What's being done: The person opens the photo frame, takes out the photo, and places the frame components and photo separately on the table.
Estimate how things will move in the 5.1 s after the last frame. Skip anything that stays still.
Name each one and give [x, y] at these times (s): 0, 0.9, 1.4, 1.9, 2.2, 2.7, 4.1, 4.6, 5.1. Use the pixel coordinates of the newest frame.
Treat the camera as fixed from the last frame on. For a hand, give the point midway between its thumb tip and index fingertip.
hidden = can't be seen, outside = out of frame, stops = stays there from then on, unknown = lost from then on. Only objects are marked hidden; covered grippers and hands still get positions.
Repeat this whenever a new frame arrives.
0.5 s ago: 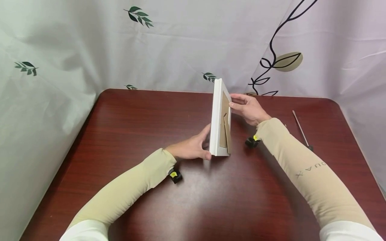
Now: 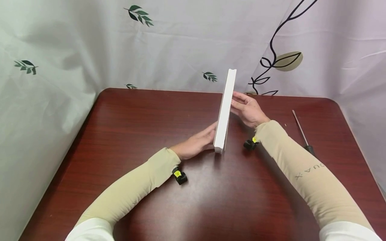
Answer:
white picture frame: [225, 111] [229, 115] [226, 110] [229, 110] [225, 109] [227, 114] [225, 120] stops
photo of a potted plant: hidden [227, 117] [225, 111] [228, 110] [223, 110] [226, 114] [223, 121] stops
left hand: [218, 125] [218, 124] [213, 117] [213, 116] [205, 112] [207, 114] [208, 127] stops
right hand: [228, 96] [226, 101] [230, 96] [246, 94] [243, 97] [237, 115] [235, 126] stops

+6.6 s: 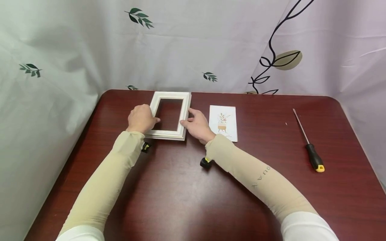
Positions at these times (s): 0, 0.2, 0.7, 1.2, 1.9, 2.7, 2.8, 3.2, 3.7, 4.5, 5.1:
white picture frame: [168, 115] [163, 117] [157, 119] stops
clear cover sheet: hidden hidden hidden hidden hidden hidden hidden [223, 123] [228, 123] [237, 124] [252, 124]
left hand: [150, 119] [144, 119] [138, 119] [137, 118] [171, 100] [222, 127] [222, 128] [219, 128] stops
right hand: [182, 114] [174, 117] [167, 120] [171, 117] [209, 109] [220, 126] [220, 127] [221, 129] [225, 129] [235, 130] [250, 131]

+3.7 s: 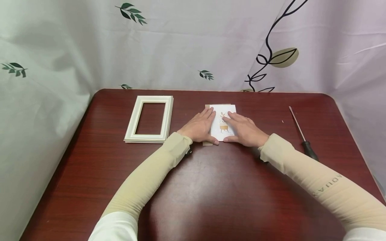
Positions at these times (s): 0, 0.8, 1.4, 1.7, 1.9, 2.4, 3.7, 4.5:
clear cover sheet: [225, 123] [234, 123] [249, 123] [254, 123] [257, 122] [263, 122] stops
right hand: [222, 129] [232, 129] [247, 130] [252, 129] [255, 129] [262, 129] [216, 124] unknown

